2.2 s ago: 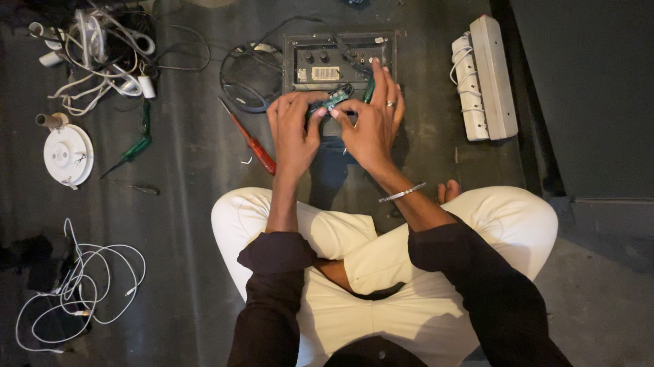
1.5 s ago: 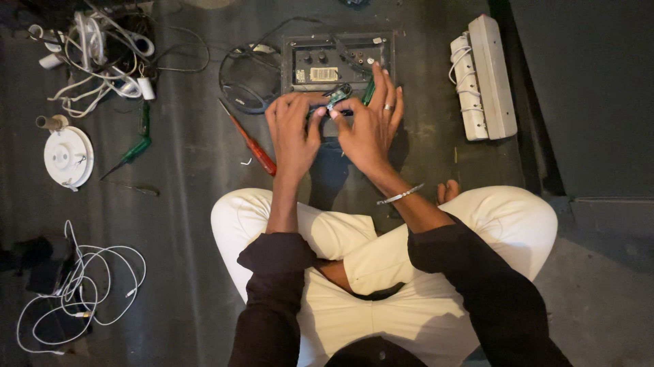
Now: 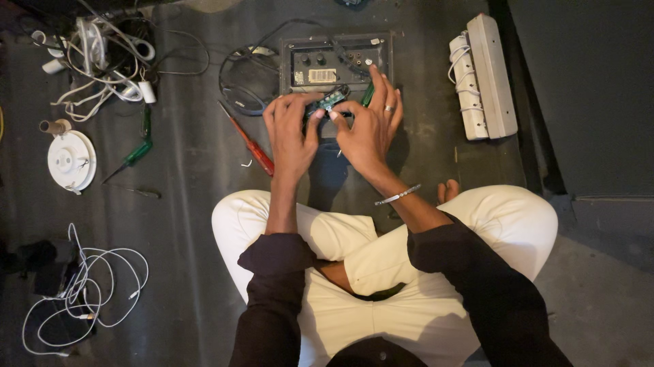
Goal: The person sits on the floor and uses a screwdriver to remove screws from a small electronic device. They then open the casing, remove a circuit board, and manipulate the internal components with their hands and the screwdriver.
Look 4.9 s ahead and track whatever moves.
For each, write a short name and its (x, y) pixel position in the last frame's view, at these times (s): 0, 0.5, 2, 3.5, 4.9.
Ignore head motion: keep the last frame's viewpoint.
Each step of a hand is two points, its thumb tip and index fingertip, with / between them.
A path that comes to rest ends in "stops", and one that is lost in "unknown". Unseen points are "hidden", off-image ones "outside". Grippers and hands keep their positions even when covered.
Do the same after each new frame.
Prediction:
green-handled screwdriver: (366, 100) (365, 101) (366, 103) (351, 134) (350, 131)
right hand: (334, 119)/(338, 117) (334, 119)/(338, 116) (334, 117)/(341, 114) (339, 110)/(337, 100) (339, 118)/(334, 101)

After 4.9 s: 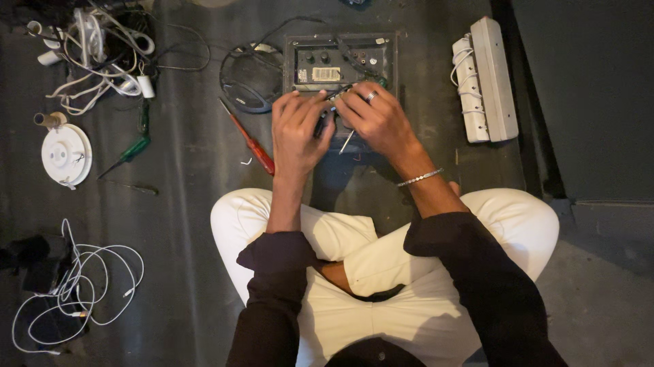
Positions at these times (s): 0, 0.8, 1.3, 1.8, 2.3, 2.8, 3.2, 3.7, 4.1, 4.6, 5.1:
green-handled screwdriver: (354, 131) (351, 132) (353, 132) (359, 123) (363, 116) (364, 117) (364, 106) (367, 106) (366, 105) (378, 97) (381, 96)
left hand: (330, 119)/(327, 103) (331, 114)/(327, 102) (329, 114)/(326, 96) (324, 128)/(305, 80) (321, 120)/(315, 100) (323, 121)/(315, 99) (321, 116)/(309, 93) (329, 118)/(310, 94) (323, 115)/(308, 91) (321, 117)/(310, 97) (317, 115)/(313, 88)
right hand: (343, 119)/(339, 101) (341, 115)/(334, 96) (340, 117)/(339, 99) (353, 144)/(356, 118) (361, 110)/(359, 101) (354, 121)/(345, 87) (351, 111)/(349, 93) (349, 112)/(349, 93) (349, 113)/(350, 93) (351, 121)/(356, 97) (355, 116)/(358, 98)

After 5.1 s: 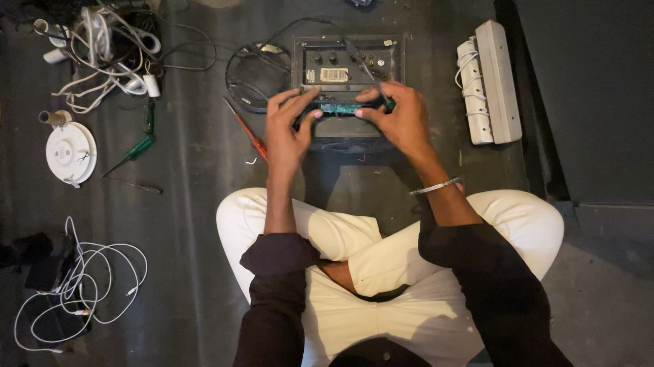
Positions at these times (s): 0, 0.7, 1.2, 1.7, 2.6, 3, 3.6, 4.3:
small circuit board module with black faceplate: (339, 108) (338, 109) (337, 112) (338, 110) (341, 111) (341, 112) (351, 114) (333, 113)
green-handled screwdriver: (384, 97) (373, 107) (371, 118) (374, 106) (375, 106) (374, 109) (382, 107) (368, 97)
left hand: (320, 115)/(316, 88) (317, 117)/(318, 97) (316, 118)/(317, 101) (317, 118)/(316, 101) (318, 115)/(318, 102) (320, 117)/(319, 102) (334, 129)/(347, 108) (369, 158)/(343, 109)
right hand: (358, 116)/(362, 98) (361, 114)/(361, 103) (361, 125)/(359, 112) (360, 120)/(354, 106) (362, 122)/(366, 107) (361, 123)/(365, 110) (366, 114)/(373, 108) (371, 92)/(375, 74)

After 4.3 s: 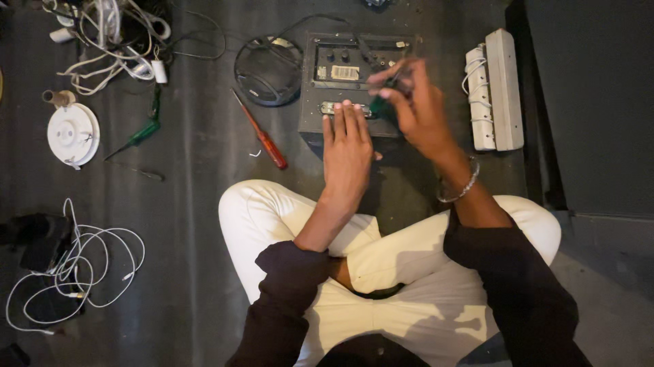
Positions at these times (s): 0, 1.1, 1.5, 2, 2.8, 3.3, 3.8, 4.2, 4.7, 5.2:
small circuit board module with black faceplate: (345, 109) (352, 107) (354, 107) (350, 106) (353, 106) (363, 88) (382, 100) (405, 94) (381, 92) (366, 97)
green-handled screwdriver: (384, 94) (385, 96) (383, 97) (380, 105) (377, 122) (396, 94) (415, 95) (431, 91) (408, 98) (409, 95)
black speaker box with knobs and barcode: (357, 89) (357, 89) (357, 89) (357, 89) (363, 86) (373, 76) (383, 87) (396, 79) (385, 74) (373, 78)
left hand: (379, 156)/(356, 105) (372, 139)/(358, 101) (359, 141)/(340, 92) (330, 111)/(328, 88) (330, 103)/(308, 92) (286, 105)/(311, 84) (299, 104)/(327, 102) (375, 139)/(348, 93) (344, 124)/(326, 79) (355, 126)/(319, 78)
right hand: (387, 89)/(392, 71) (382, 94)/(389, 81) (369, 114)/(377, 97) (368, 114)/(372, 99) (366, 142)/(367, 102) (382, 123)/(384, 80) (408, 128)/(402, 87) (426, 123)/(429, 87) (398, 123)/(402, 83) (393, 112)/(403, 78)

